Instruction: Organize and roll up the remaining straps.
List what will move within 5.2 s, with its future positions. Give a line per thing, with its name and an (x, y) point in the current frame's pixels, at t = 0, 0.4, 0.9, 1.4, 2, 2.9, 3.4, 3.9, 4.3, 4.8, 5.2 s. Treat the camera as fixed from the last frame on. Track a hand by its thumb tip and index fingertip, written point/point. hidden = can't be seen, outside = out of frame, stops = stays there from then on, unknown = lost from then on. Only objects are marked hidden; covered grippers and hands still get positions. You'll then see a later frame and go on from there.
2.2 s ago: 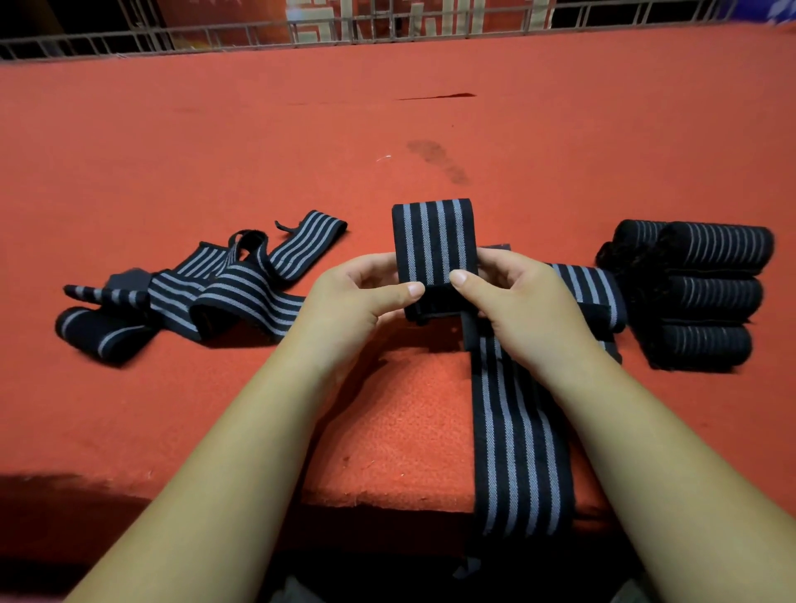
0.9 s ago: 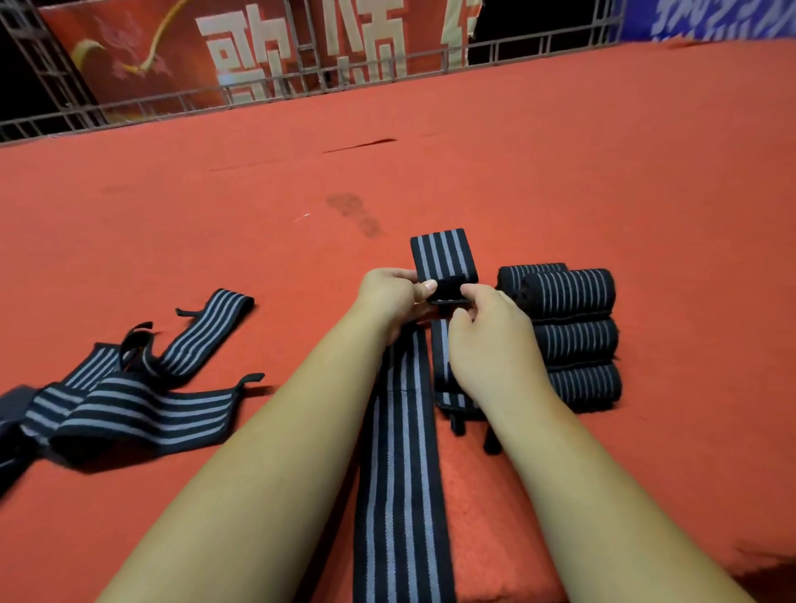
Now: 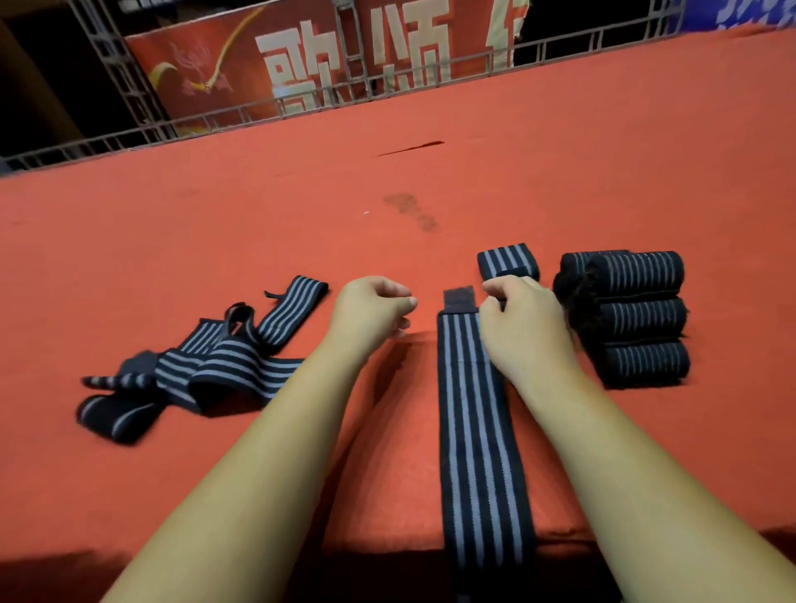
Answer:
black and grey striped strap: (230, 373) (229, 371) (235, 384) (284, 379) (238, 384) (270, 365) (257, 311) (349, 280) (398, 291) (387, 266) (432, 284)
black and grey striped strap: (280, 320) (280, 320) (280, 320) (280, 320) (280, 320) (280, 320) (328, 397) (337, 389) (273, 364) stops
black and grey striped strap: (122, 404) (122, 404) (122, 404) (122, 404) (164, 404) (156, 390) (140, 394) stops
left hand: (408, 307)/(405, 302) (346, 394)/(321, 375) (346, 354)/(355, 346) (164, 376)/(174, 358) (131, 409)/(133, 391) (105, 396)/(118, 373) (202, 329)/(240, 319) (314, 320)/(312, 321) (235, 270)/(214, 248) (362, 400)/(384, 401) (402, 402)/(415, 422)
right hand: (497, 301)/(483, 288) (390, 340)/(375, 342) (369, 299)/(368, 333) (337, 349)/(343, 331) (189, 347)/(188, 350) (191, 284)/(188, 277) (190, 214)/(193, 223) (313, 165)/(311, 175) (370, 137)/(363, 150) (414, 60)/(401, 81) (483, 115)/(468, 118)

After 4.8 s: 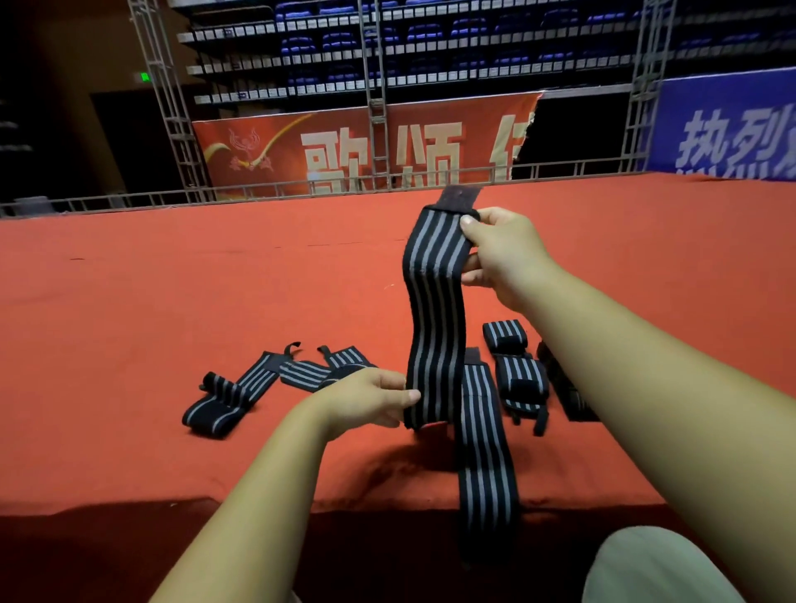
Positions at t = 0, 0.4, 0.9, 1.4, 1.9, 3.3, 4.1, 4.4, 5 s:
black and grey striped strap: (484, 448) (484, 448) (484, 448) (484, 448) (484, 448) (458, 397) (478, 398) (474, 408) (449, 424)
black and grey striped strap: (437, 317) (461, 331) (490, 401) (489, 411) (487, 413) (486, 425) (485, 392) (480, 401) (479, 421)
left hand: (415, 395)/(427, 400) (441, 397)/(446, 414) (476, 463)/(461, 470) (472, 468)/(462, 466) (468, 476)/(459, 479) (456, 360)/(453, 359) (459, 278)/(460, 270) (447, 283)/(449, 276) (431, 367)/(434, 353)
right hand: (467, 222)/(458, 227) (496, 245)/(488, 245) (511, 296)/(504, 298) (505, 315)/(505, 310) (496, 322)/(494, 324) (507, 322)/(498, 324) (495, 267)/(485, 258) (495, 278)/(484, 272) (498, 344)/(496, 339)

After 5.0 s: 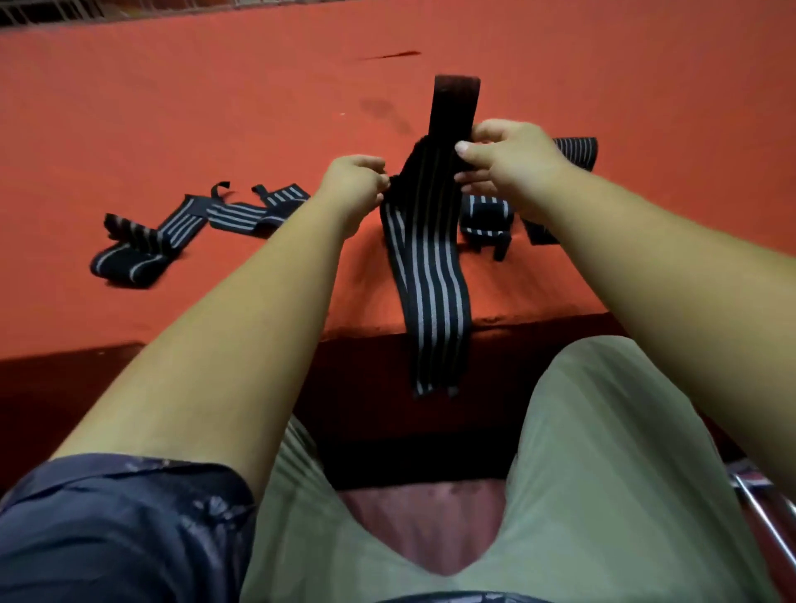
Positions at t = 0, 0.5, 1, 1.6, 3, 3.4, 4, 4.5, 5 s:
black and grey striped strap: (403, 255) (391, 228) (391, 228) (391, 228) (408, 243) (420, 218) (456, 150) (423, 132) (387, 202)
black and grey striped strap: (435, 249) (437, 262) (428, 240) (431, 250) (427, 247) (436, 222) (450, 172) (421, 163) (393, 221)
left hand: (382, 192)/(386, 177) (433, 278)/(407, 289) (402, 250)/(410, 254) (424, 274)/(405, 291) (387, 145)/(394, 144) (397, 77)/(410, 78) outside outside (348, 70)/(365, 53)
right hand: (460, 152)/(458, 147) (453, 179)/(449, 181) (474, 151)/(465, 145) (451, 155)/(444, 151) (424, 137)/(421, 138) (452, 71)/(443, 60) outside outside (410, 60)/(393, 40)

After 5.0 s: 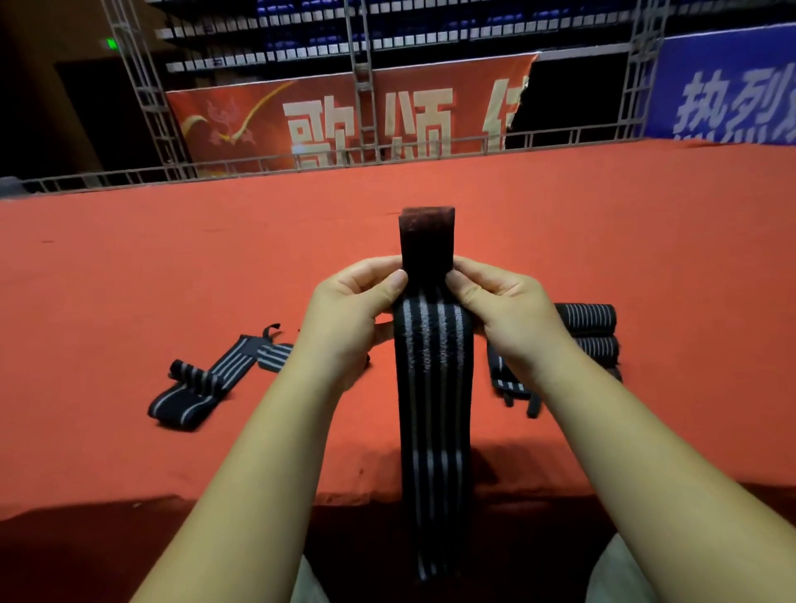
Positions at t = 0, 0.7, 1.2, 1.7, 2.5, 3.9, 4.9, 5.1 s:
black and grey striped strap: (434, 398) (424, 397) (426, 404) (429, 409) (427, 413) (429, 408) (424, 390) (422, 381)
black and grey striped strap: (434, 398) (427, 404) (430, 411) (432, 414) (429, 418) (432, 412) (427, 393) (424, 383)
left hand: (400, 279)/(413, 266) (383, 342)/(406, 321) (411, 334)/(410, 324) (410, 335)/(403, 322) (401, 348)/(398, 337) (406, 359)/(410, 346) (394, 351)/(401, 337) (393, 354)/(397, 338)
right hand: (450, 274)/(436, 258) (429, 323)/(425, 321) (428, 340)/(453, 328) (433, 351)/(431, 360) (429, 362)/(424, 377) (429, 344)/(418, 342) (434, 351)/(427, 336) (438, 344)/(426, 340)

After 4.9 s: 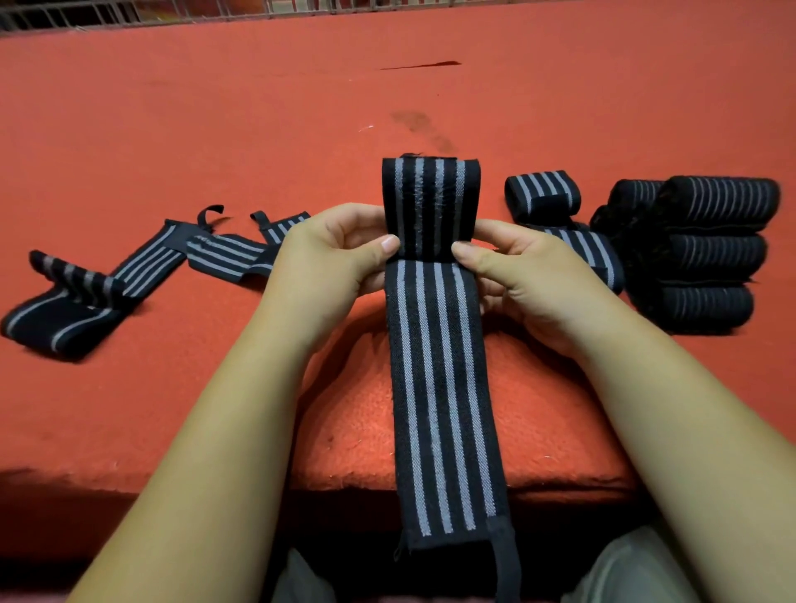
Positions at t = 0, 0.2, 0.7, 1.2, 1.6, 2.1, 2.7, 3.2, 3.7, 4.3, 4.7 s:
black and grey striped strap: (438, 317) (435, 302) (438, 311) (435, 298) (432, 288) (439, 264) (443, 270) (455, 242) (472, 249) (477, 243) (477, 243)
black and grey striped strap: (438, 317) (435, 302) (438, 311) (435, 298) (432, 288) (439, 264) (443, 270) (455, 242) (472, 249) (477, 243) (477, 243)
black and grey striped strap: (243, 254) (243, 254) (243, 254) (243, 254) (243, 254) (243, 254) (243, 254) (243, 254) (243, 254) (272, 259) (213, 248)
left hand: (388, 249)/(400, 227) (386, 255)/(394, 229) (397, 252)/(397, 237) (409, 242)/(403, 211) (405, 270)/(410, 244) (409, 273)/(407, 222) (390, 261)/(411, 233) (436, 260)/(450, 235) (452, 261)/(440, 249) (273, 288)/(292, 244) (258, 254)/(280, 249)
right hand: (455, 252)/(443, 228) (462, 240)/(441, 234) (460, 247)/(437, 257) (459, 257)/(447, 215) (451, 251)/(442, 238) (454, 251)/(444, 219) (492, 190)/(445, 222) (469, 232)/(496, 188) (494, 244)/(517, 208) (410, 262)/(404, 247) (327, 267)/(356, 235)

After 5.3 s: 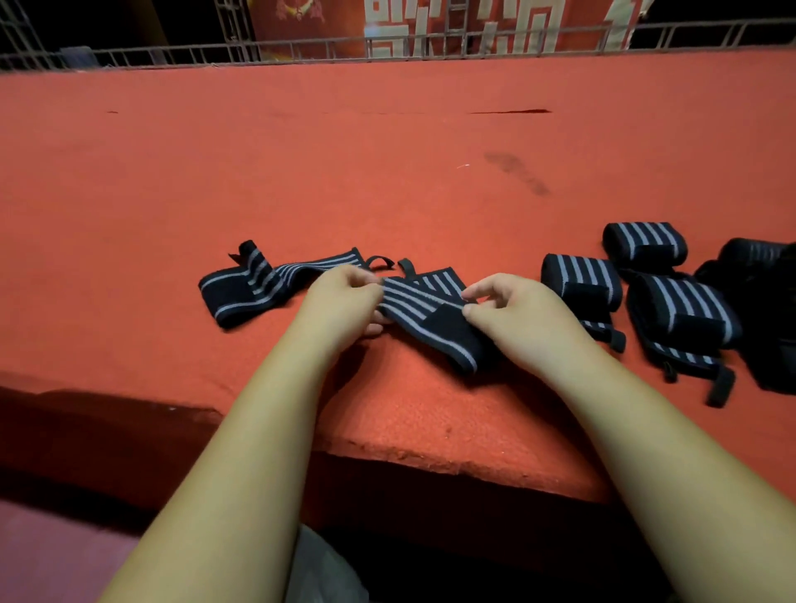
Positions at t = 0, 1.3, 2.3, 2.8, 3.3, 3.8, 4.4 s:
black and grey striped strap: (442, 323) (508, 349) (724, 221) (528, 321) (490, 366) (486, 373) (484, 380)
left hand: (371, 301)/(386, 292) (445, 259)/(437, 264) outside (460, 139)/(466, 133) (467, 243)/(468, 248) (447, 258)/(454, 241) (441, 275)/(443, 259)
right hand: (467, 307)/(461, 300) (486, 301)/(489, 323) (597, 243)/(566, 260) (536, 312)/(528, 332) (498, 349)/(512, 323) (496, 333)/(512, 318) (494, 335)/(507, 314)

